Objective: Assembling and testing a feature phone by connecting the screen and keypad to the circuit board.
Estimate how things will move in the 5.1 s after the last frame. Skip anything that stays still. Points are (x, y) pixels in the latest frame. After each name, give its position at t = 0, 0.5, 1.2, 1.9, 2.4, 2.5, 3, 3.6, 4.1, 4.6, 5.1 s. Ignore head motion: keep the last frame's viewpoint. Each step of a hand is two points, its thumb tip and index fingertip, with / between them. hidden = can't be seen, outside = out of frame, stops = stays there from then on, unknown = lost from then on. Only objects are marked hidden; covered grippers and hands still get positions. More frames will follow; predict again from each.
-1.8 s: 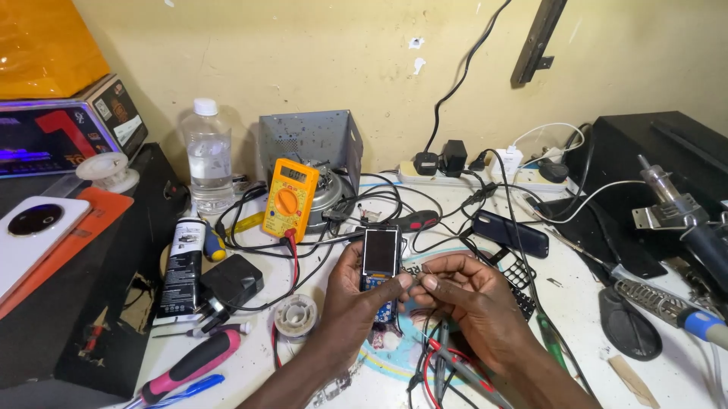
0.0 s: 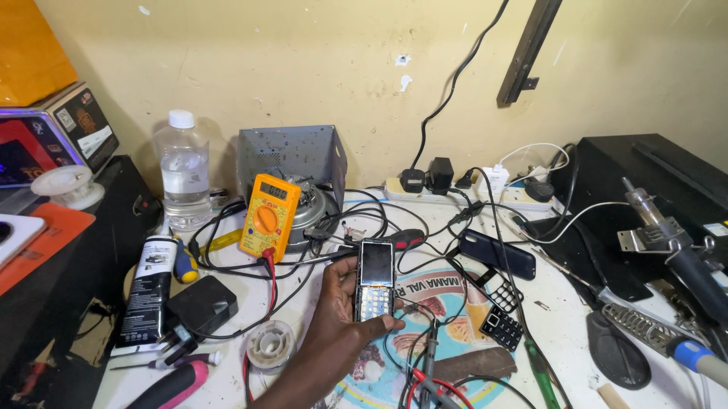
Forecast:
left hand: (395, 319)/(363, 264) (393, 318)/(362, 266) (386, 305)/(363, 259) (385, 305)/(376, 273) (382, 306)/(371, 268) (382, 306)/(372, 269) stops

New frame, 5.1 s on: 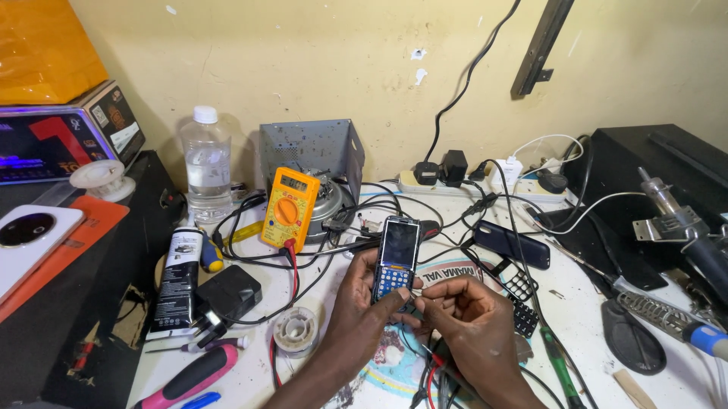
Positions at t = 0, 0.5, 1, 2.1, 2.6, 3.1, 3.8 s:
feature phone with exposed blue keypad board: (397, 264) (399, 266) (399, 268) (407, 274) (409, 275) (410, 276) (400, 266)
right hand: (417, 303)/(426, 299) (419, 305)/(420, 287) (421, 298)/(427, 291) (418, 305)/(418, 310) (417, 309)/(419, 313) (419, 310)/(421, 314) (411, 304)/(416, 298)

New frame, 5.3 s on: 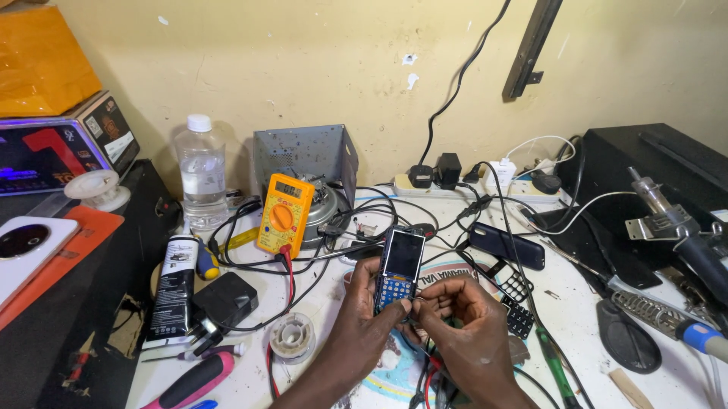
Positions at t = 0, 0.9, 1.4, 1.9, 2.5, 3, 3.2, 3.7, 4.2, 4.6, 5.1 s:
feature phone with exposed blue keypad board: (399, 275) (393, 270) (396, 271) (395, 271) (394, 272) (398, 276) (398, 276) (398, 275) (399, 265) (425, 247) (423, 247)
left hand: (408, 299)/(400, 269) (406, 294)/(396, 264) (403, 297)/(395, 266) (403, 296)/(395, 264) (402, 295)/(393, 268) (405, 299)/(398, 273) (404, 299)/(396, 270) (399, 299)/(395, 270) (411, 287)/(400, 265) (435, 267)/(419, 244) (431, 268)/(416, 247)
right hand: (417, 304)/(425, 297) (413, 301)/(418, 310) (417, 302)/(421, 312) (416, 301)/(420, 313) (411, 305)/(417, 307) (413, 307)/(412, 304) (414, 308)/(414, 306) (410, 308)/(412, 306) (424, 290)/(418, 290) (460, 271)/(450, 266) (455, 270)/(452, 274)

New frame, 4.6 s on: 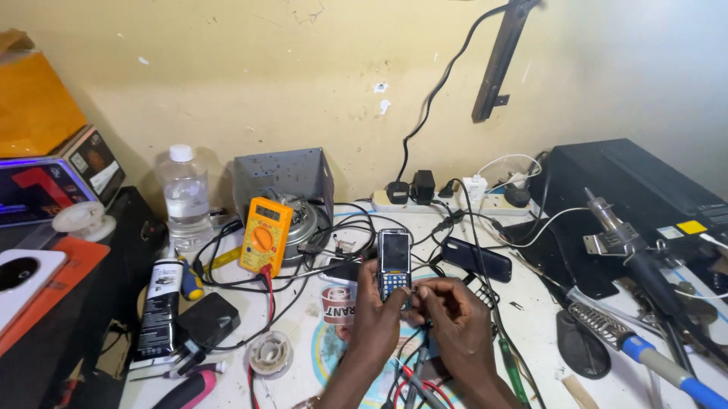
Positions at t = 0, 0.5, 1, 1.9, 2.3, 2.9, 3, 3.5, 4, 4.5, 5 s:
feature phone with exposed blue keypad board: (395, 267) (394, 267) (382, 257) (382, 263) (384, 262) (380, 259) (380, 260) (380, 261) (383, 261) stops
short thin metal wire: hidden hidden hidden hidden hidden hidden hidden (410, 280) (443, 267) hidden hidden
left hand: (403, 286)/(391, 264) (400, 287)/(388, 266) (392, 278)/(380, 257) (391, 283)/(379, 264) (389, 282)/(378, 261) (390, 277)/(379, 257) (392, 277)/(379, 258) (393, 279)/(377, 258) (394, 278)/(378, 256) (395, 279)/(385, 257) (393, 278)/(369, 255)
right hand: (425, 291)/(417, 286) (420, 291)/(418, 293) (408, 276)/(408, 281) (401, 284)/(403, 286) (405, 291)/(403, 286) (403, 284)/(403, 283) (403, 283)/(404, 287) (419, 276)/(421, 281) (452, 292)/(449, 269) (508, 289)/(507, 302) (445, 316)/(455, 324)

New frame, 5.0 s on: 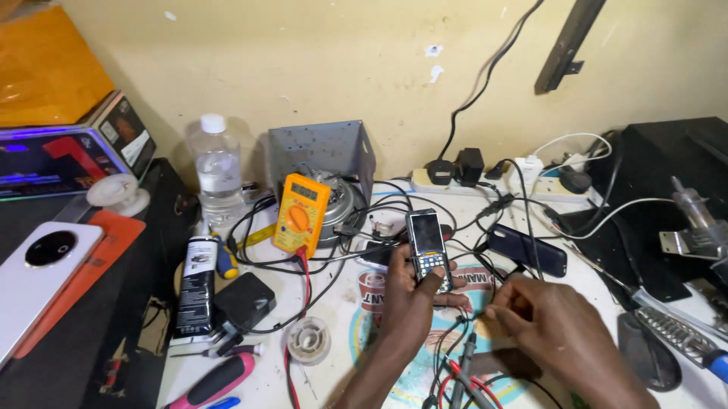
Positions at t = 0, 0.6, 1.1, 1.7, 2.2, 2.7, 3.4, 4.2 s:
left hand: (437, 268)/(408, 241) (436, 262)/(413, 240) (440, 262)/(418, 239) (439, 265)/(432, 252) (445, 269)/(432, 248) (442, 267)/(428, 245) (444, 272)/(431, 250) (457, 271)/(421, 249)
right hand: (492, 313)/(503, 323) (419, 346)/(428, 350) (474, 290)/(468, 298) (513, 266)/(500, 253) (507, 269)/(498, 264) (489, 275)/(483, 275) (471, 279)/(472, 285) (473, 279)/(467, 273)

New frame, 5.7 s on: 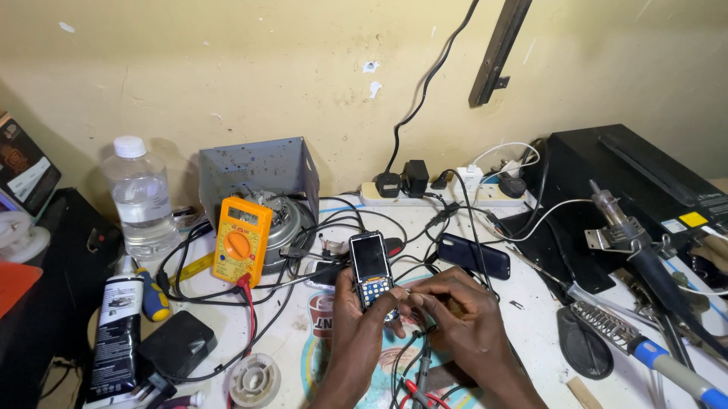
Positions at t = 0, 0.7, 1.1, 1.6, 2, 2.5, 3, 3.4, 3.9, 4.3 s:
feature phone with exposed blue keypad board: (373, 276) (390, 277) (395, 279) stops
left hand: (398, 290)/(381, 267) (411, 302)/(388, 262) (417, 304)/(395, 263) (416, 311)/(392, 267) (416, 313)/(396, 266) (418, 312)/(395, 267) (415, 312)/(391, 263) (414, 311)/(395, 264) (413, 311)/(398, 263) (411, 311)/(389, 264)
right hand: (417, 299)/(412, 292) (416, 297)/(416, 297) (417, 298)/(421, 299) (418, 298)/(421, 301) (417, 298)/(427, 305) (415, 298)/(418, 296) stops

